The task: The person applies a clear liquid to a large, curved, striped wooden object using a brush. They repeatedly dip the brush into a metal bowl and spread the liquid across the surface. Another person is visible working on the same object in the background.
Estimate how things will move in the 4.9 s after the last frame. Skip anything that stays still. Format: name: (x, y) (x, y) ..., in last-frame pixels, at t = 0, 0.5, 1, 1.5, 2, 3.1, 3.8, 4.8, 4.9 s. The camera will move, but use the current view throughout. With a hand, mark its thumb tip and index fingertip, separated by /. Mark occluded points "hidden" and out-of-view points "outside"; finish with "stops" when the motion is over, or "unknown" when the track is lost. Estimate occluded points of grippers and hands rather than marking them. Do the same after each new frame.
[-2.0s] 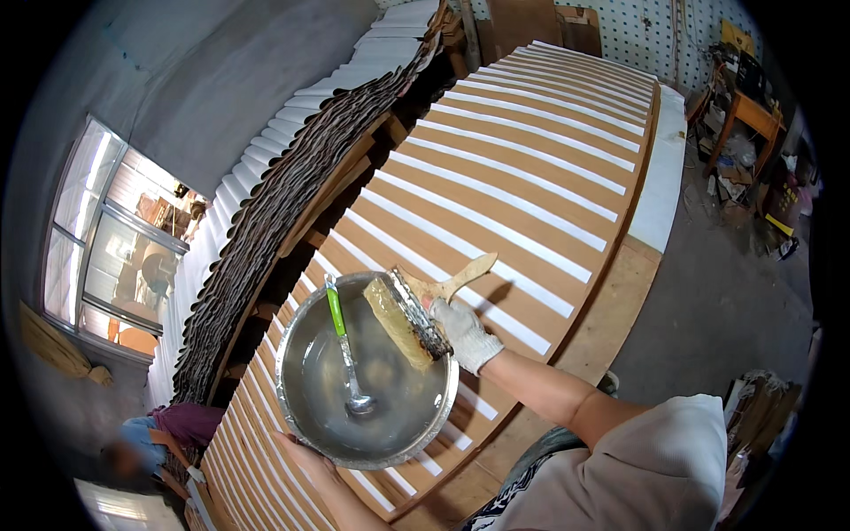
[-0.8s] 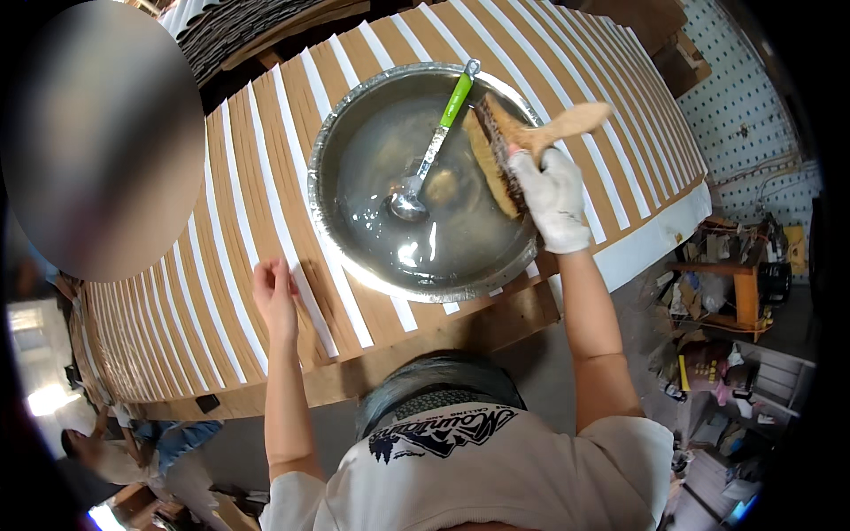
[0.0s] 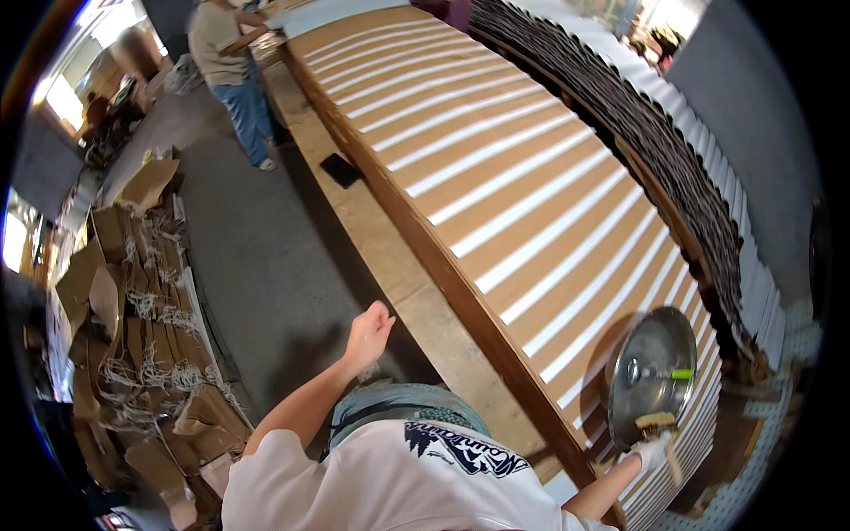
wide wooden-handled brush: (660, 430) (653, 286) (484, 117) (426, 85) (403, 64) (439, 56) (361, 79) (437, 77) (452, 75)
left hand: (391, 319)/(379, 324) (269, 327)/(261, 345) (217, 249)/(222, 267) (243, 150)/(246, 147) (306, 103)/(322, 92) (299, 107)/(316, 104) (306, 105)/(325, 97) (323, 111)/(344, 106) (312, 114)/(333, 110)
right hand: (670, 432)/(660, 435) (663, 288)/(651, 285) (494, 109)/(483, 115) (431, 79)/(429, 83) (400, 64)/(410, 67) (441, 59)/(446, 55) (363, 84)/(369, 77) (436, 82)/(448, 81) (451, 79)/(463, 79)

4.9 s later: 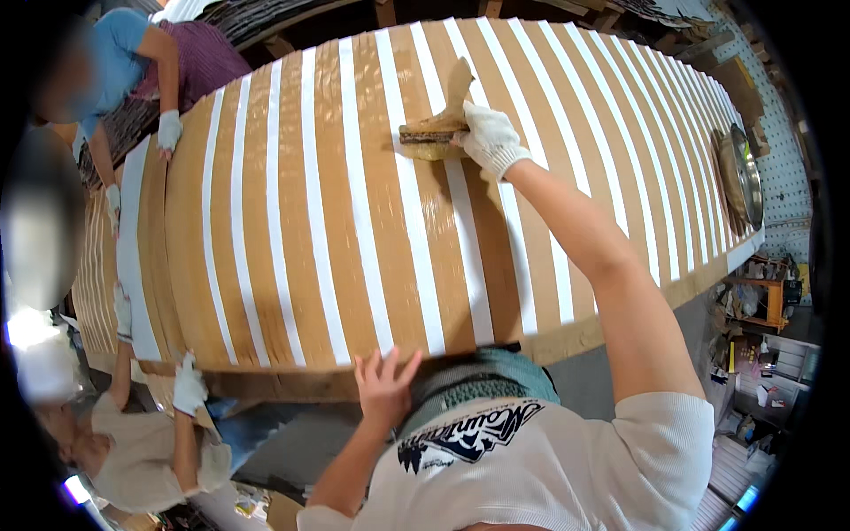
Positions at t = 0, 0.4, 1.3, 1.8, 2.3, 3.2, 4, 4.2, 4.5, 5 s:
wide wooden-handled brush: (440, 129) (410, 26) (510, 244) (520, 288) (514, 186) (470, 77) (563, 298) (565, 307) (565, 298) (515, 75)
left hand: (401, 379)/(419, 350) (409, 404)/(420, 374) (390, 381)/(418, 350) (398, 381)/(420, 349) (409, 387)/(429, 349) (404, 398)/(425, 364) (396, 384)/(423, 347) (398, 384)/(423, 348) (405, 387)/(426, 349) (413, 397)/(429, 364)
right hand: (453, 136)/(465, 119) (421, 34)/(427, 20) (523, 251)/(523, 238) (534, 292)/(538, 277) (528, 200)/(535, 178) (489, 74)/(491, 65) (576, 292)/(579, 280) (584, 294)/(587, 290) (576, 291)/(575, 274) (536, 85)/(530, 65)

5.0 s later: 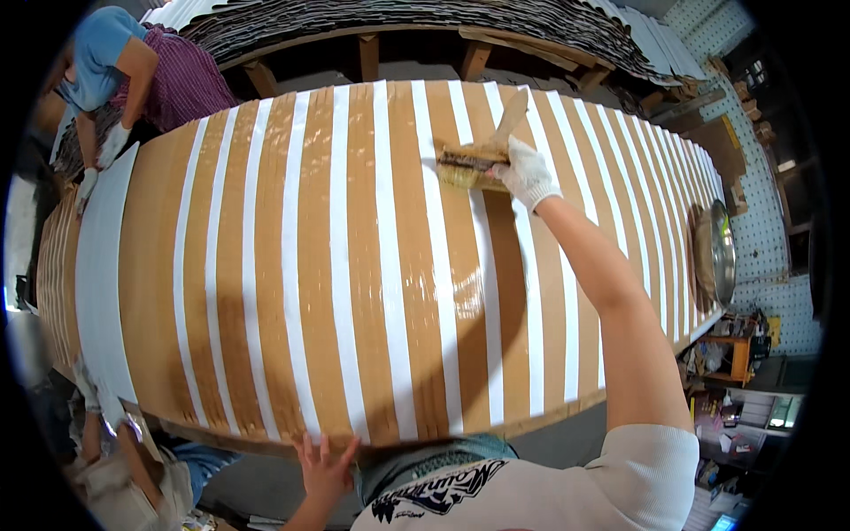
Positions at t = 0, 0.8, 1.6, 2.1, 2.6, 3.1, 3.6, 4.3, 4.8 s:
wide wooden-handled brush: (479, 154) (396, 93) (315, 98) (207, 121) (332, 104) (535, 120) (211, 178) (577, 210) (273, 205)
left hand: (343, 469)/(358, 444) (343, 468)/(361, 446) (363, 457)/(375, 439) (371, 451)/(378, 437) (357, 450)/(358, 438) (363, 446)/(367, 434) (368, 443)/(373, 433) (339, 444)/(354, 427) (354, 433)/(369, 424)
right hand: (501, 168)/(499, 144) (410, 98)/(409, 78) (333, 96)/(331, 78) (200, 127)/(213, 115) (326, 100)/(344, 91) (518, 102)/(539, 103) (207, 199)/(230, 174) (568, 205)/(583, 205) (266, 227)/(294, 202)

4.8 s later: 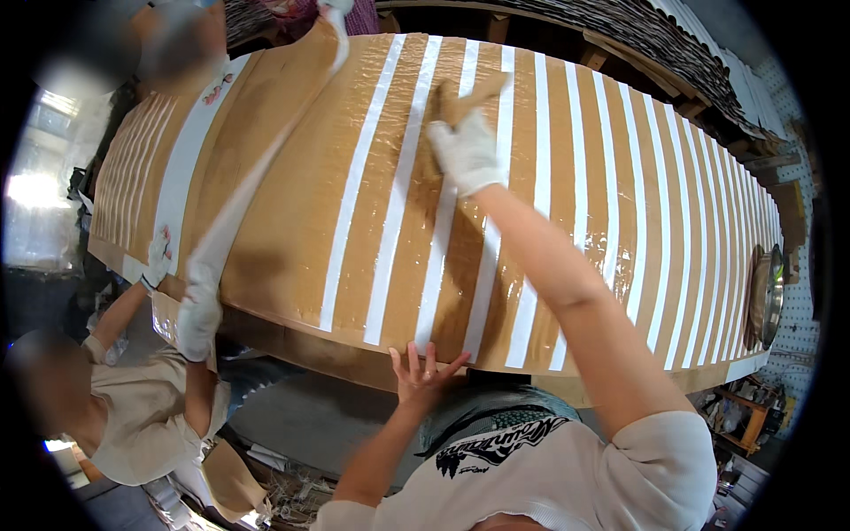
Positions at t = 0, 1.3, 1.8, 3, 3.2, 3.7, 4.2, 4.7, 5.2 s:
wide wooden-handled brush: (449, 113) (486, 196) (585, 251) (632, 303) (598, 351) (615, 368) (531, 281) (414, 245) (633, 316)
left hand: (441, 361)/(465, 351) (437, 365)/(463, 346) (426, 372)/(442, 341) (438, 353)/(411, 338) (438, 352)/(410, 335) (426, 359)/(411, 334) (377, 355)/(362, 333) (364, 350)/(353, 324) (350, 346)/(339, 318)
right hand: (441, 128)/(465, 118) (476, 214)/(489, 196) (579, 262)/(587, 254) (635, 318)/(638, 302) (621, 360)/(614, 343) (633, 370)/(629, 357) (540, 281)/(532, 271) (421, 235)/(413, 230) (640, 314)/(639, 309)

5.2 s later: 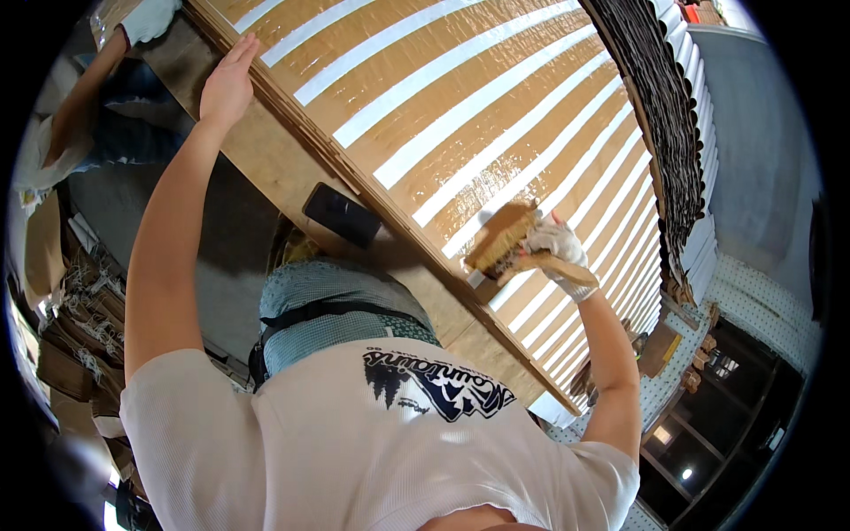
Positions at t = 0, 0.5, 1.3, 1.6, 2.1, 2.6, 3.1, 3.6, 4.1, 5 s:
wide wooden-handled brush: (515, 250) (437, 100) (420, 153) (474, 224) (466, 173) (426, 161) (524, 300) (552, 354) (616, 387) (608, 383)
left hand: (239, 75)/(257, 40) (280, 214)/(285, 177) (288, 144)/(301, 108) (301, 146)/(316, 114) (300, 151)/(320, 117) (295, 153)/(318, 122) (285, 152)/(312, 118) (410, 259)/(410, 251) (616, 477)/(597, 470) (555, 392)/(551, 389)
right hand: (523, 253)/(526, 246) (439, 85)/(447, 89) (433, 152)/(433, 140) (486, 222)/(487, 214) (469, 161)/(463, 155) (439, 165)/(441, 154) (527, 307)/(531, 303) (549, 362)/(553, 352) (618, 388)/(611, 389) (611, 389)/(604, 385)

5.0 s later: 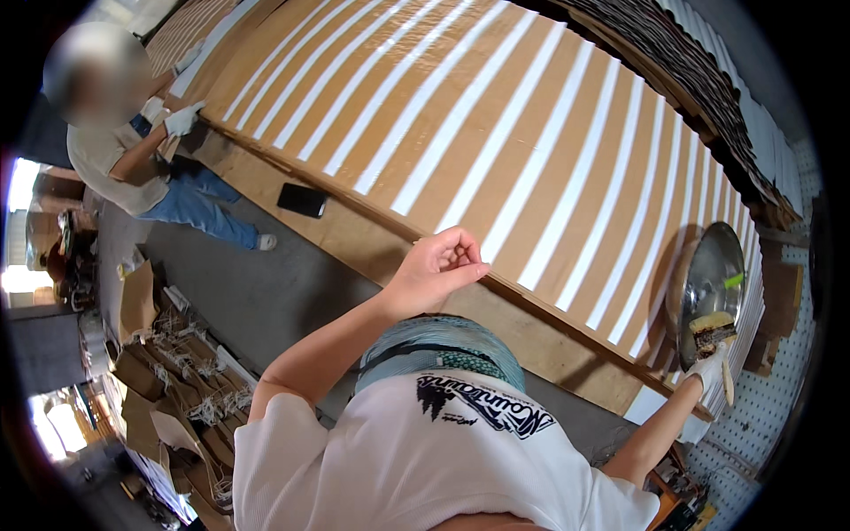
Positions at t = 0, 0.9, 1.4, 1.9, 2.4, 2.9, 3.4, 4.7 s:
wide wooden-handled brush: (717, 339) (464, 76) (516, 5) (417, 102) (446, 134) (449, 196) (533, 69) (500, 189)
left hand: (483, 269)/(476, 266) (327, 208)/(351, 189) (315, 228)/(341, 212) (321, 214)/(350, 191) (329, 209)/(354, 180) (364, 231)/(396, 209) (364, 246)/(394, 231) (366, 240)/(399, 221)
right hand: (724, 344)/(715, 345) (474, 79)/(490, 73) (518, 10)/(531, 8) (437, 110)/(432, 93) (456, 156)/(459, 140) (463, 198)/(468, 187) (542, 77)/(551, 74) (512, 200)/(515, 196)

